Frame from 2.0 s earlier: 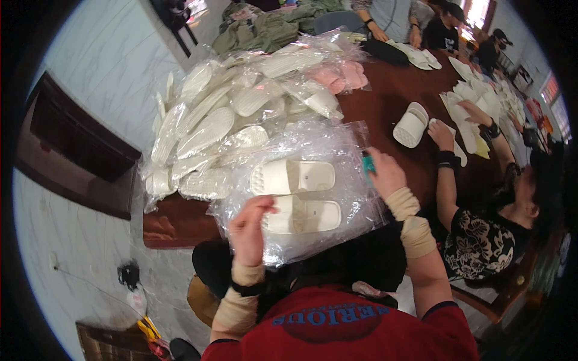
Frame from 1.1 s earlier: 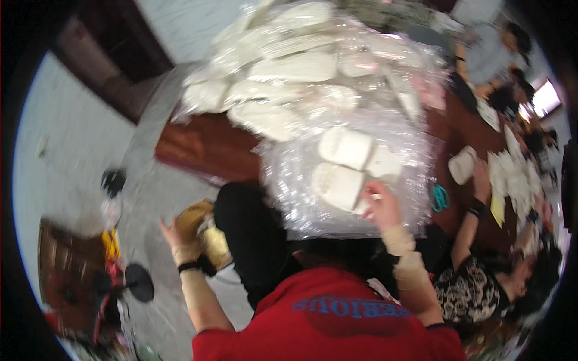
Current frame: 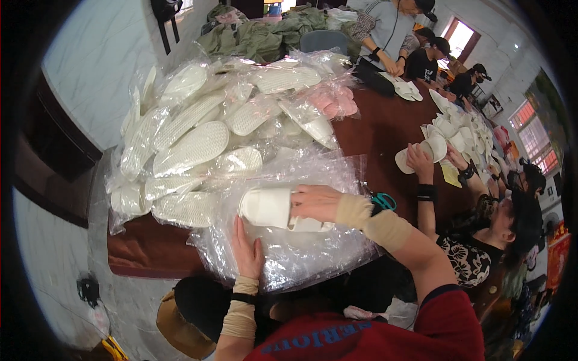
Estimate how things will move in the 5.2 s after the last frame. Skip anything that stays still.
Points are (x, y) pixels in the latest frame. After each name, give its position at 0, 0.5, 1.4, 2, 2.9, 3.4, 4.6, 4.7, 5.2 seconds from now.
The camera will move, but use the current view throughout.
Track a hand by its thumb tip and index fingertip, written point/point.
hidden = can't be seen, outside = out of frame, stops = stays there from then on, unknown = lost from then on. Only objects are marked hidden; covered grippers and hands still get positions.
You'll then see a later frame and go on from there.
pair of white slippers: (282, 209) (399, 145) stops
pair of white slippers: (308, 122) (308, 122) (357, 164) (247, 261) (265, 238) (266, 239) (270, 227) (274, 226) (403, 163)
clear plastic bag: (308, 119) (308, 119) (361, 122) (274, 212) (287, 221) (281, 225) (280, 224) (281, 226) (286, 226)
left hand: (257, 240)/(238, 219) (259, 241)/(255, 226) (261, 238)/(257, 224) (260, 241)/(250, 225) (256, 258)/(249, 242) (251, 259)/(247, 245) (232, 250)/(224, 228) (249, 252)/(240, 228) (251, 246)/(239, 225)
right hand: (303, 216)/(295, 215) (373, 124)/(370, 115) (395, 23)/(398, 15) (336, 86)/(336, 93) (341, 199)/(342, 188) (326, 219)/(314, 212) (294, 226)/(288, 211) (295, 225)/(290, 211) (423, 177)/(426, 161)

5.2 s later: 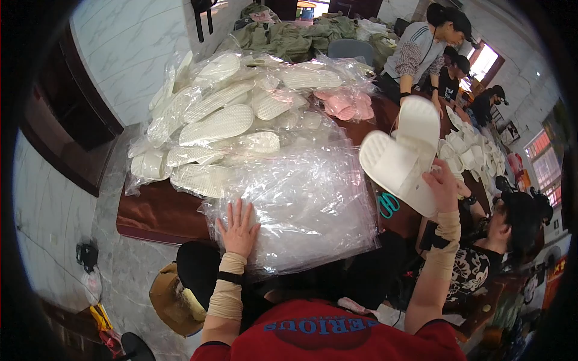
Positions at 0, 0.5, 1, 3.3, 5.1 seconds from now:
teal scissors: (387, 204) (387, 204) (383, 202) (380, 192) (391, 199)
pair of white slippers: (404, 157) (302, 198) (306, 201) (306, 201) (297, 185)
left hand: (258, 226)/(249, 204) (258, 225)/(250, 204) (277, 216)/(277, 212) (175, 230)/(177, 226) (269, 221)/(263, 202)
right hand: (424, 175)/(429, 162) (320, 207)/(322, 196) (386, 201)/(391, 193) (377, 205)/(382, 196) (297, 203)/(299, 190)

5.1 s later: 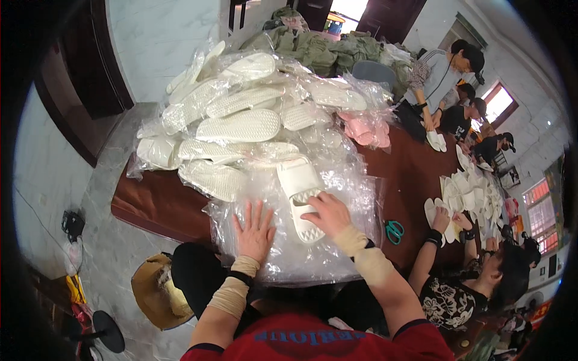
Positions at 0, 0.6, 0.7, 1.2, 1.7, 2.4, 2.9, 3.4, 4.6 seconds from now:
pair of white slippers: (303, 198) (410, 173) stops
pair of white slippers: (305, 116) (305, 116) (305, 116) (323, 134) (295, 221) (295, 229) (281, 234) (282, 238) (284, 226)
clear plastic bag: (307, 115) (307, 115) (307, 115) (332, 119) (306, 223) (310, 227) (294, 233) (291, 238) (280, 235)
right hand: (306, 219)/(311, 206) (324, 151)/(321, 135) (312, 134)/(305, 120) (356, 91)/(351, 93) (339, 229)/(336, 222) (353, 216)/(347, 214) (319, 226)/(323, 209) (313, 239)/(314, 220) (310, 225)/(308, 209)

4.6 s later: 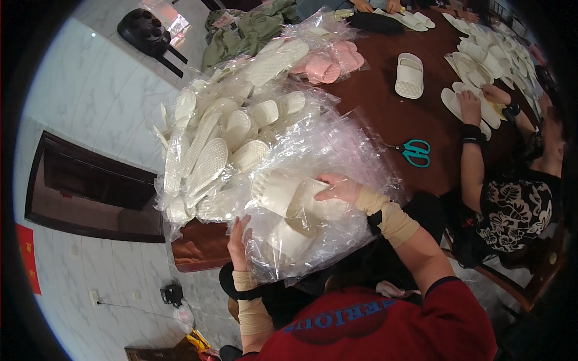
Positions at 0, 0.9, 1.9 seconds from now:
pair of white slippers: (296, 212) (306, 213) (310, 215)
clear plastic bag: (300, 221) (307, 219) (320, 210)
left hand: (247, 231)/(243, 217) (275, 224)/(268, 207) (276, 211)/(266, 196)
right hand: (316, 200)/(314, 183) (326, 195)/(322, 176) (332, 195)/(318, 173)

